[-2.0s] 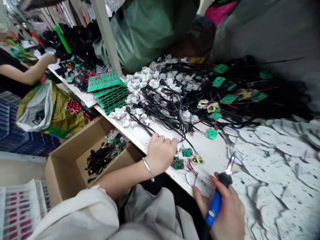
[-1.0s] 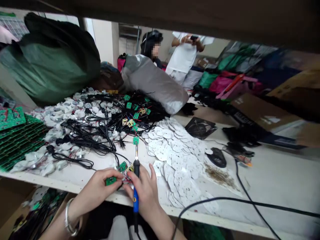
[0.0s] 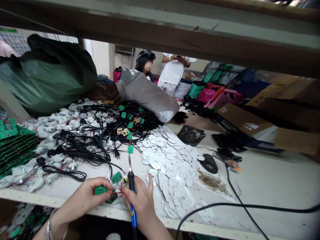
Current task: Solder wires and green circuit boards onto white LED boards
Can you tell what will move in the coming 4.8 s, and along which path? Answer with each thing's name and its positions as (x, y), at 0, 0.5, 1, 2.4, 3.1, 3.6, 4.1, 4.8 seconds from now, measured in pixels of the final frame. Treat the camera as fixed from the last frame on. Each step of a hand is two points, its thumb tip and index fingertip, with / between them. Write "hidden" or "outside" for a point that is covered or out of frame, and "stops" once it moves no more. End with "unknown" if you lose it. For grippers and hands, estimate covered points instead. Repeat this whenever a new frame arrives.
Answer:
blue soldering iron: (133, 197) (131, 201) (142, 202) (169, 228) (166, 233) (165, 234) stops
wired green circuit board assembly: (109, 189) (117, 183) (120, 181) stops
white LED board: (126, 193) (124, 195) (130, 197) (135, 196) stops
left hand: (112, 193)/(112, 193) (112, 194)/(120, 186) (124, 196)/(128, 196) (127, 198)/(129, 200) stops
right hand: (124, 191)/(122, 188) (125, 196)/(124, 197) (133, 197)/(132, 199) (155, 217)/(153, 205) (154, 215)/(149, 213) (154, 217)/(148, 216) stops

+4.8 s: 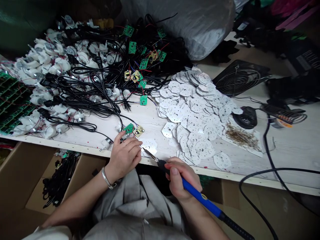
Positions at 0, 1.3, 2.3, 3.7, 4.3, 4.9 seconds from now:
blue soldering iron: (184, 183) (196, 181) (282, 174) (167, 167) (191, 184) (188, 183)
right hand: (172, 168)/(165, 166) (185, 165)/(178, 162) (289, 155)/(264, 151) (155, 158)/(154, 150) (179, 168)/(170, 164) (173, 165)/(165, 165)

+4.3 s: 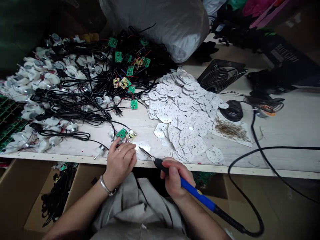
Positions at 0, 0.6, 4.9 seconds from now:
wired green circuit board assembly: (123, 137) (123, 137) (120, 148)
left hand: (134, 152)/(138, 152) (135, 152)/(137, 153) (76, 132)/(76, 127)

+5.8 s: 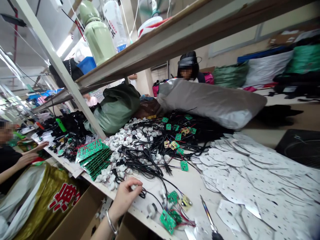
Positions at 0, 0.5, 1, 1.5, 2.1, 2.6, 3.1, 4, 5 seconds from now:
wired green circuit board assembly: (173, 214) (173, 214) (173, 214) (173, 214) (173, 214) (173, 214) (173, 214) (174, 200) (173, 201)
left hand: (141, 187)/(142, 187) (145, 200)/(149, 198) (146, 195)/(147, 190) (157, 201)/(158, 206) (157, 203)/(152, 210) (148, 211)/(152, 211) (148, 207)/(150, 209) (194, 226)/(197, 233) (191, 228)/(195, 233)

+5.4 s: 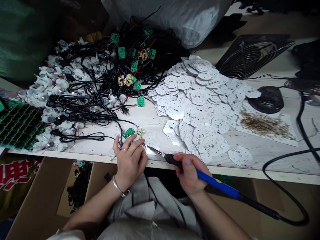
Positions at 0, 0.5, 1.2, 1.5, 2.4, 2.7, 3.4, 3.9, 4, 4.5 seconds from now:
blue soldering iron: (200, 175) (197, 175) (199, 175) (196, 174) (205, 179) (200, 179) (244, 154) (231, 157) (231, 156) (159, 154)
white LED board: (152, 147) (152, 147) (152, 147) (152, 147) (152, 147) (152, 147) (152, 147) (152, 147) (152, 147) (144, 149)
left hand: (144, 150)/(146, 151) (143, 150)/(146, 151) (143, 150)/(146, 152) (143, 150)/(146, 152) (144, 150)/(146, 152) (144, 151)/(146, 152) (137, 148)/(139, 144) (137, 142)/(140, 136) (135, 142)/(139, 137) (129, 145)/(133, 143)
right hand: (185, 158)/(174, 159) (183, 159)/(172, 160) (184, 159)/(173, 158) (180, 158)/(171, 159) (189, 159)/(181, 156) (184, 161)/(181, 156) (217, 147)/(230, 139) (214, 153)/(219, 143) (215, 153)/(221, 143) (156, 149)/(151, 142)

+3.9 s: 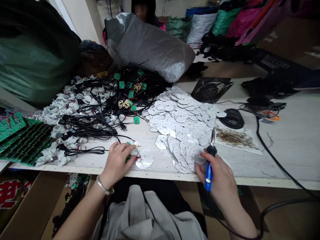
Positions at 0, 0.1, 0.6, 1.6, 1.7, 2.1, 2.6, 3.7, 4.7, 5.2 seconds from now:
blue soldering iron: (210, 165) (209, 164) (152, 164) (162, 167) (163, 167) (163, 169) (158, 171) (153, 171) (181, 178) (177, 178)
wired green circuit board assembly: (130, 152) (129, 152) (126, 153) (126, 159) (127, 159) (125, 149) (126, 149) (125, 148) stops
white LED board: (145, 159) (145, 159) (139, 160) (145, 160) (145, 160) (148, 163) (146, 161) (139, 157) (141, 160) (141, 160)
left hand: (133, 154)/(136, 148) (132, 154)/(135, 149) (127, 156)/(130, 154) (141, 131)/(146, 124) (141, 130)/(143, 118) (144, 163)/(143, 165) (144, 163)/(146, 162) (130, 154)/(133, 154) (133, 157)/(134, 160) (134, 157)/(134, 161)
right hand: (197, 162)/(199, 154) (197, 162)/(200, 153) (149, 159)/(145, 153) (154, 161)/(154, 156) (155, 161)/(154, 156) (156, 162)/(152, 155) (150, 162)/(147, 162) (144, 165)/(142, 158) (169, 165)/(162, 166) (166, 164)/(159, 168)

